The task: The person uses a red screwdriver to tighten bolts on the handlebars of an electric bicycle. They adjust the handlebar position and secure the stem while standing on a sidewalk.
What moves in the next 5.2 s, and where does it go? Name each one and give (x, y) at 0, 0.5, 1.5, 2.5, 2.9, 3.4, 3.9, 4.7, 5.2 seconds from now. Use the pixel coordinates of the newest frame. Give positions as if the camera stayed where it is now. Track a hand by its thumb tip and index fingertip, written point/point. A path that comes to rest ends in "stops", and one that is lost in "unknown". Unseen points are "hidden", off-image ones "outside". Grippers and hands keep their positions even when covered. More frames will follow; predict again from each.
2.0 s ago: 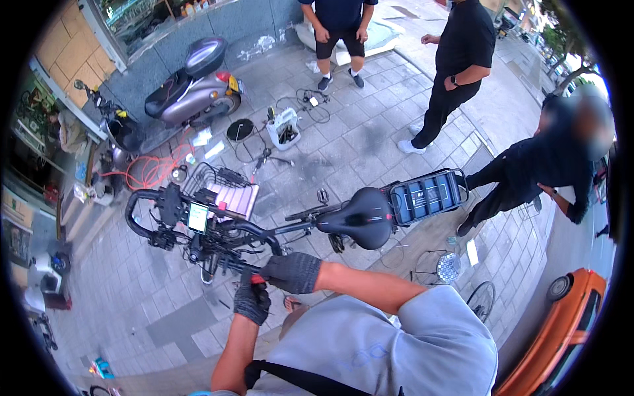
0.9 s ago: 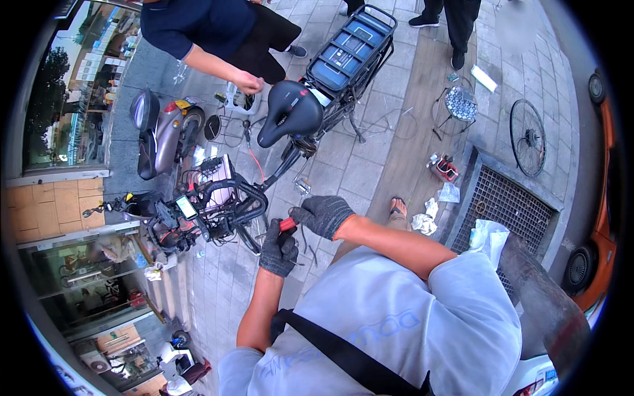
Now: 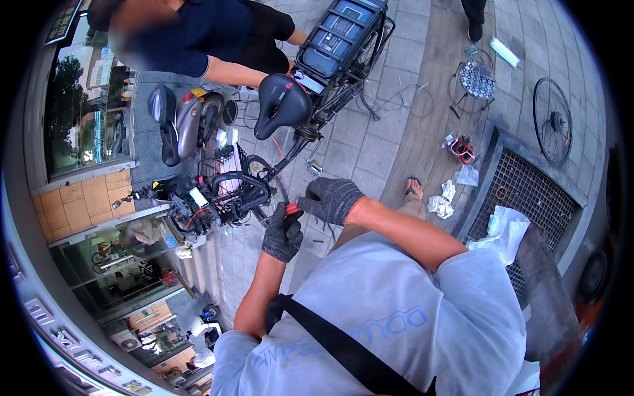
red-handled screwdriver: (291, 210) (297, 212) (283, 244) (256, 242) (249, 225) (270, 235) (275, 261) (275, 271) (269, 248)
left hand: (279, 204)/(296, 208) (282, 210)/(290, 211) (242, 226)/(256, 220) (253, 260)/(258, 256) (249, 242)/(253, 239) (250, 229)/(255, 227) (259, 236)/(263, 236) (258, 251)/(263, 251) (250, 225)/(254, 224)
right hand: (309, 206)/(317, 198) (313, 213)/(315, 203) (281, 257)/(291, 251) (254, 253)/(262, 249) (246, 238)/(252, 232) (265, 242)/(273, 236) (273, 267)/(280, 260) (274, 275)/(279, 268) (275, 257)/(275, 252)

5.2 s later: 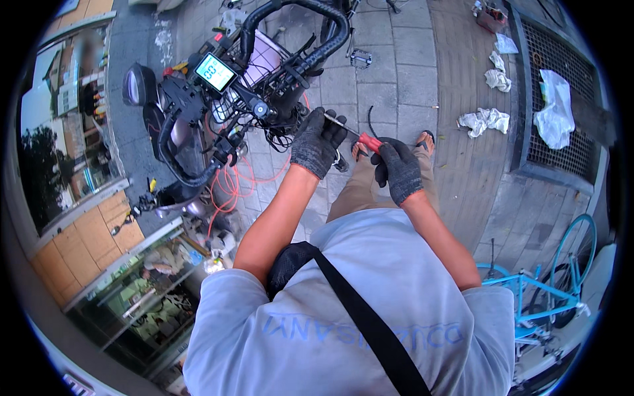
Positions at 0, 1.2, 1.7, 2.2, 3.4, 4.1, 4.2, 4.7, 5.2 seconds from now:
red-handled screwdriver: (364, 139) (354, 81) outside outside (289, 37) (296, 39) (297, 39) (294, 36) (287, 11)
black electric bicycle: (297, 69) (297, 69) (297, 69) (230, 16) (218, 33) (224, 32) (225, 32) (222, 32) outside
left hand: (316, 112)/(322, 112) (318, 104)/(312, 89) (332, 107)/(326, 104) (326, 81)/(313, 97) (328, 93)/(311, 98) (332, 98)/(313, 101) (334, 99)/(315, 102) (329, 90)/(313, 98) (307, 86)/(295, 85)
right hand: (384, 147)/(377, 144) (384, 63)/(366, 63) outside outside (278, 35)/(280, 40) (283, 34)/(282, 39) (284, 34)/(283, 39) (281, 29)/(282, 34) (274, 4)/(274, 13)

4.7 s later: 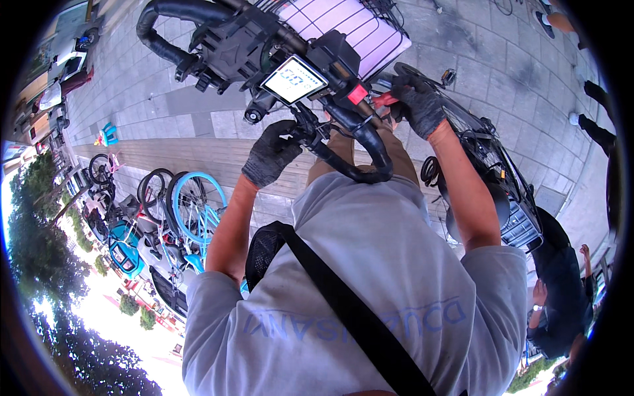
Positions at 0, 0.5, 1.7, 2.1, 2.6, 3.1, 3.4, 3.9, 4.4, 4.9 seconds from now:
red-handled screwdriver: (381, 101) (419, 104) (450, 113) (441, 110) (442, 141) (442, 146) (441, 145) (439, 152) (431, 154) (441, 153)
black electric bicycle: (388, 83) (462, 94) (493, 110) (472, 114) (422, 137) (416, 147) (416, 142) (462, 151) (449, 144) (417, 155)
left hand: (297, 151)/(293, 126) (297, 141)/(301, 122) (293, 135)/(298, 124) (305, 132)/(310, 118) (300, 146)/(305, 134) (300, 150)/(303, 132) (295, 155)/(295, 126) (294, 156)/(288, 124) (298, 149)/(295, 132) (301, 148)/(293, 140)
right hand: (397, 89)/(394, 80) (438, 95)/(431, 78) (470, 104)/(461, 89) (460, 105)/(447, 88) (461, 140)/(452, 131) (464, 146)/(457, 136) (466, 141)/(454, 131) (464, 145)/(450, 127) (455, 151)/(447, 138) (464, 151)/(453, 130)

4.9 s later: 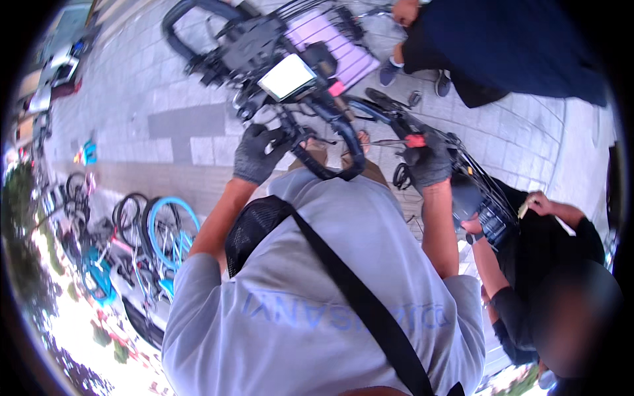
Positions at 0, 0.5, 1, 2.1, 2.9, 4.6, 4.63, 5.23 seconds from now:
black electric bicycle: (388, 117) (384, 119) (378, 119) (380, 117) (380, 117) (372, 129) (372, 130) (384, 132)
left hand: (285, 146)/(278, 137) (287, 149)/(279, 137) (287, 152)/(276, 132) (280, 132)/(300, 119) (284, 141)/(295, 122) (295, 150)/(290, 131) (293, 148)/(290, 131) (283, 141)/(289, 134)
right hand: (429, 136)/(418, 122) (429, 135)/(421, 128) (428, 134)/(420, 129) (415, 130)/(407, 122) (411, 131)/(403, 124) (418, 125)/(407, 119) stops

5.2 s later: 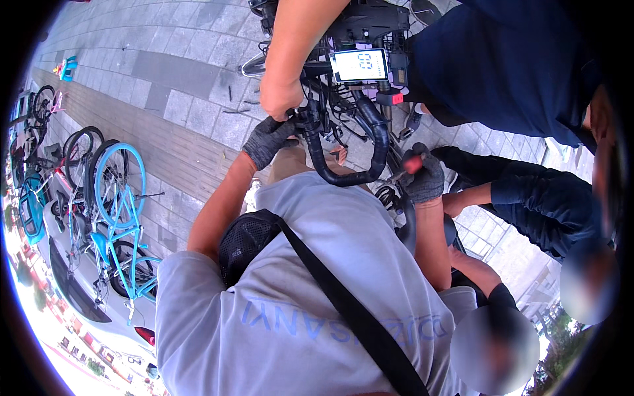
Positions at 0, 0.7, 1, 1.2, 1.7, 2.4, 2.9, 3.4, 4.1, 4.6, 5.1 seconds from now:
red-handled screwdriver: (410, 166) (408, 164) (408, 164) (410, 166) (396, 216) (311, 266) (305, 278) (304, 280) (282, 265) (275, 261) (274, 260)
black electric bicycle: (393, 153) (391, 144) (390, 143) (393, 144) (391, 171) (376, 147) (358, 123) (358, 125) (360, 135) (363, 155) (360, 162)
left hand: (293, 125)/(298, 120) (294, 143)/(294, 130) (291, 142)/(293, 126) (293, 138)/(295, 122) (295, 124)/(296, 111) (288, 97)/(300, 87) (283, 72)/(290, 62) (289, 67)/(300, 59) (306, 66)/(315, 60) (317, 87)/(322, 77) (302, 100)/(314, 89)
right hand: (426, 158)/(417, 150) (426, 155)/(416, 148) (424, 155)/(415, 148) (427, 157)/(418, 150) (413, 212)/(405, 197) (327, 273)/(327, 263) (316, 286)/(319, 278) (311, 288)/(313, 283) (291, 274)/(293, 269) (282, 269)/(284, 265) (280, 269)/(282, 265)

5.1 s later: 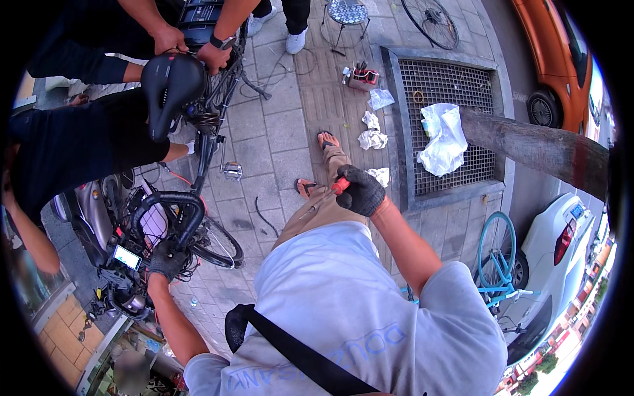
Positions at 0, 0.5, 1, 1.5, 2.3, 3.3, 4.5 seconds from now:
red-handled screwdriver: (338, 187) (338, 183) (339, 182) (330, 181) (302, 173) (183, 141) (157, 158)
black electric bicycle: (204, 163) (205, 163) (200, 170) (195, 169) (176, 189) (161, 172) (174, 173)
left hand: (181, 253)/(175, 246) (184, 256)/(173, 248) (184, 256)/(176, 253) (184, 256)/(172, 246) (183, 252)/(177, 243) (184, 242)/(182, 248) (201, 243)/(204, 247)
right hand: (350, 171)/(343, 172) (349, 167)/(342, 170) (348, 165)/(340, 167) (342, 163)/(332, 163) (305, 151)/(286, 155) (169, 126)/(171, 136) (145, 149)/(153, 156)

